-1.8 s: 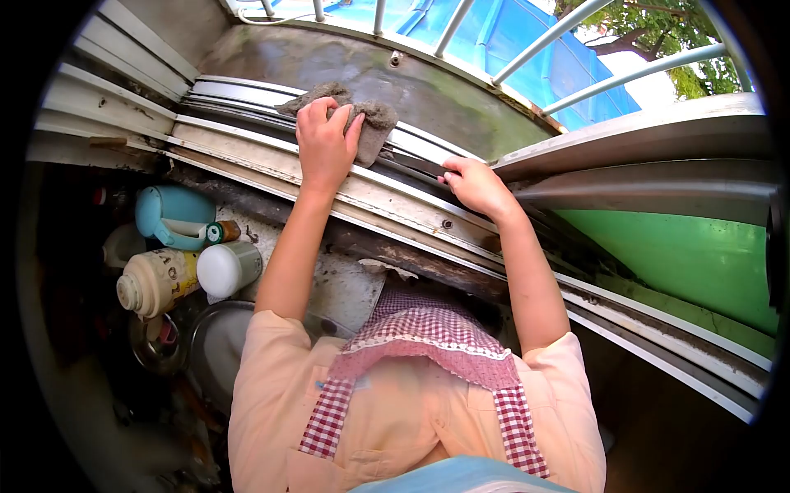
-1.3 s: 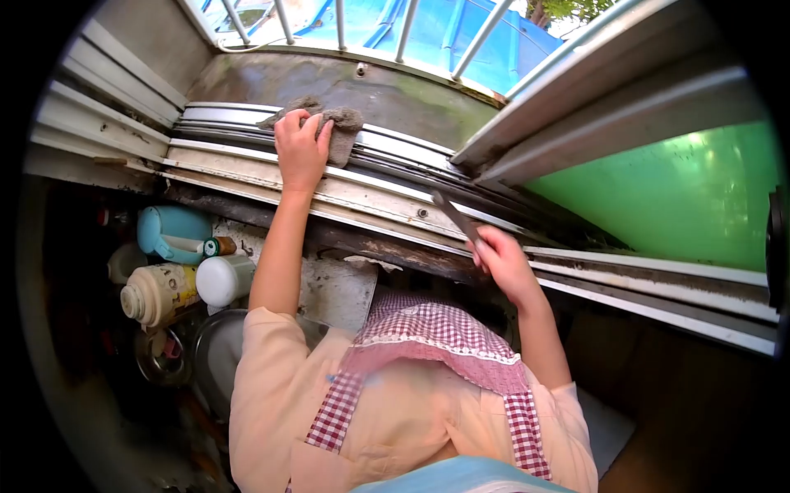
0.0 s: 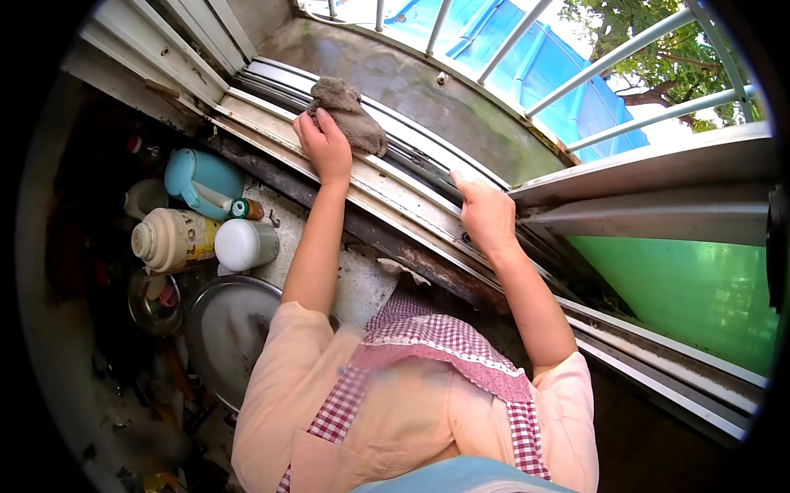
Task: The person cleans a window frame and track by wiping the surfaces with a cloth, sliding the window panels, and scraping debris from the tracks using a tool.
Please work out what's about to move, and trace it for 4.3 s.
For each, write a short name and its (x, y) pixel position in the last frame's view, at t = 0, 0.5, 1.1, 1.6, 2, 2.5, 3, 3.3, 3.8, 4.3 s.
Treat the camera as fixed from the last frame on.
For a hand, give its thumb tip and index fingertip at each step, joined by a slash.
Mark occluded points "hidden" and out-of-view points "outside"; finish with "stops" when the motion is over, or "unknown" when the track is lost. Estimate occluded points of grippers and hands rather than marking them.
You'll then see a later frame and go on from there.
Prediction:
gray-brown cloth: (347, 117) (390, 111) (439, 139) (402, 116) (510, 191) (400, 104) (434, 173) (422, 149) (456, 182) (443, 151)
thin metal scraping tool: (437, 176) (424, 168) (491, 185) (526, 308) (503, 301) (500, 299) (485, 292) (499, 285) (507, 231) (495, 215)
left hand: (322, 108)/(319, 113) (395, 114)/(382, 117) (409, 107)/(434, 105) (407, 119)/(404, 94) (503, 190)/(512, 174) (395, 99)/(403, 86) (489, 211)/(497, 200) (428, 165)/(438, 156) (417, 151)/(417, 136) (457, 194)/(457, 187)
right hand: (470, 195)/(452, 176) (446, 173)/(433, 163) (506, 215)/(499, 197) (529, 334)/(529, 316) (513, 327)/(510, 307) (512, 324)/(507, 306) (499, 318)/(494, 301) (514, 306)/(509, 294) (522, 255)/(523, 247) (509, 245)/(506, 231)

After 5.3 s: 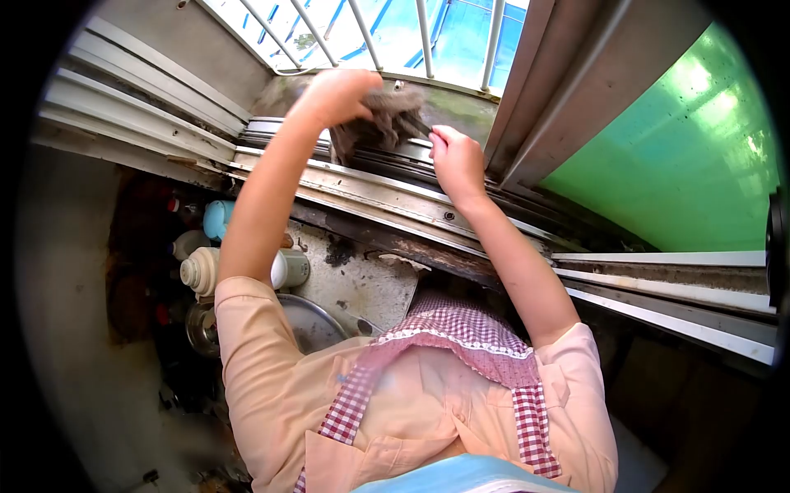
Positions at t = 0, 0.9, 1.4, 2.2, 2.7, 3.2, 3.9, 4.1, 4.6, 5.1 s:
gray-brown cloth: (378, 120) (389, 147) (386, 144) (413, 145) (425, 147) (410, 150) stops
thin metal scraping tool: (421, 127) (443, 172) (485, 184) (512, 233) (509, 214) (471, 178) (444, 149) (442, 151) (457, 159) (463, 153)
left hand: (375, 100)/(372, 78) (390, 162)/(388, 156) (398, 157)/(383, 160) (416, 158)/(405, 164) (436, 168)/(431, 166) (470, 185)/(474, 165) (453, 155)/(455, 150) (450, 159)/(450, 153) (467, 164)/(467, 163) (471, 154)/(471, 157)
right hand: (431, 135)/(431, 130) (466, 185)/(461, 183) (503, 207)/(499, 198) (532, 262)/(529, 249) (523, 240)/(526, 225) (485, 178)/(486, 175) (502, 258)/(509, 232) (507, 262)/(513, 236) (509, 266)/(513, 246) (500, 265)/(503, 246)

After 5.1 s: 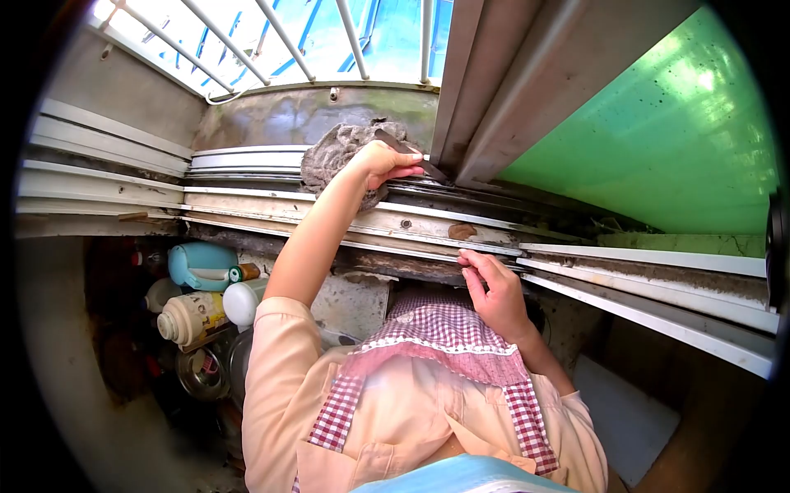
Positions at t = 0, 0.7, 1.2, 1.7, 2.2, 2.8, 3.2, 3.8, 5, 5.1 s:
gray-brown cloth: (346, 155) (346, 155) (346, 155) (346, 155) (346, 155) (346, 155) (346, 155) (346, 155) (309, 155) (309, 155)
thin metal scraping tool: (410, 155) (422, 208) (566, 321) (567, 324) (377, 207) (349, 167) (355, 171) (458, 193) (388, 173) (403, 182)
left hand: (418, 155)/(419, 157) (427, 205)/(426, 201) (566, 324)/(570, 320) (570, 329)/(568, 323) (409, 213)/(411, 204) (356, 175)/(360, 169) (365, 175)/(368, 171) (459, 199)/(463, 192) (263, 168)/(261, 175) (263, 168)/(261, 175)
right hand: (465, 272)/(465, 252) (499, 292)/(498, 278) (565, 340)/(578, 332) (539, 345)/(558, 340) (538, 316)/(542, 309) (521, 314)/(522, 305) (513, 314)/(513, 305) (510, 316)/(511, 306) (371, 181)/(370, 175) (388, 185)/(387, 178)

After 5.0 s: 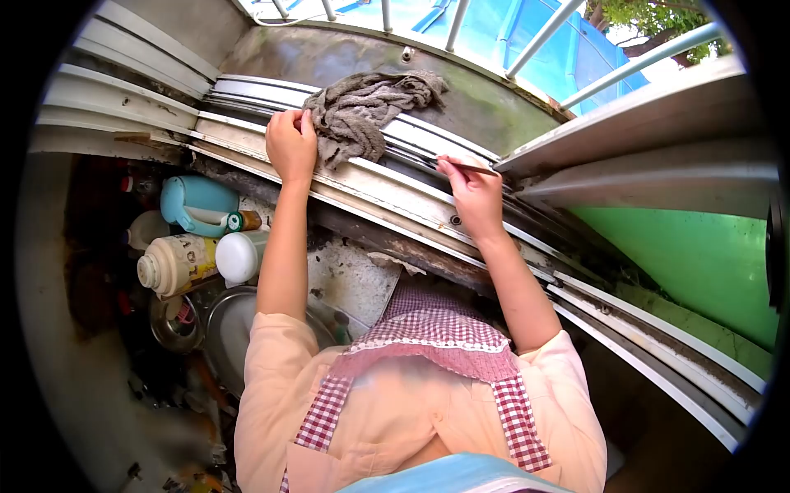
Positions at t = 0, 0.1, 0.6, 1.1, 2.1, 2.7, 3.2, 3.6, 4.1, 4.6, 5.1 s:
gray-brown cloth: (360, 111) (360, 112) (362, 112) (359, 113) (362, 114) (362, 112) (361, 114) (301, 67) (344, 107) stops
thin metal scraping tool: (464, 166) (478, 181) (518, 212) (470, 205) (540, 249) (534, 220) (562, 231) (539, 239) (517, 228) (433, 151) (427, 147)
left hand: (308, 112)/(303, 119) (308, 112)/(303, 119) (310, 113)/(305, 119) (310, 111)/(305, 117) (309, 111)/(303, 115) (309, 110)/(305, 115) (305, 108)/(301, 112) (249, 29)/(268, 25) (365, 151)/(370, 141) (350, 148)/(351, 137) (357, 151)/(359, 141)
right hand: (443, 168)/(443, 161) (461, 179)/(461, 170) (504, 207)/(504, 198) (452, 194)/(454, 178) (523, 231)/(529, 221) (522, 212)/(523, 205) (548, 221)/(544, 219) (525, 232)/(529, 225) (490, 215)/(494, 204) (409, 147)/(408, 140) (400, 149)/(398, 141)

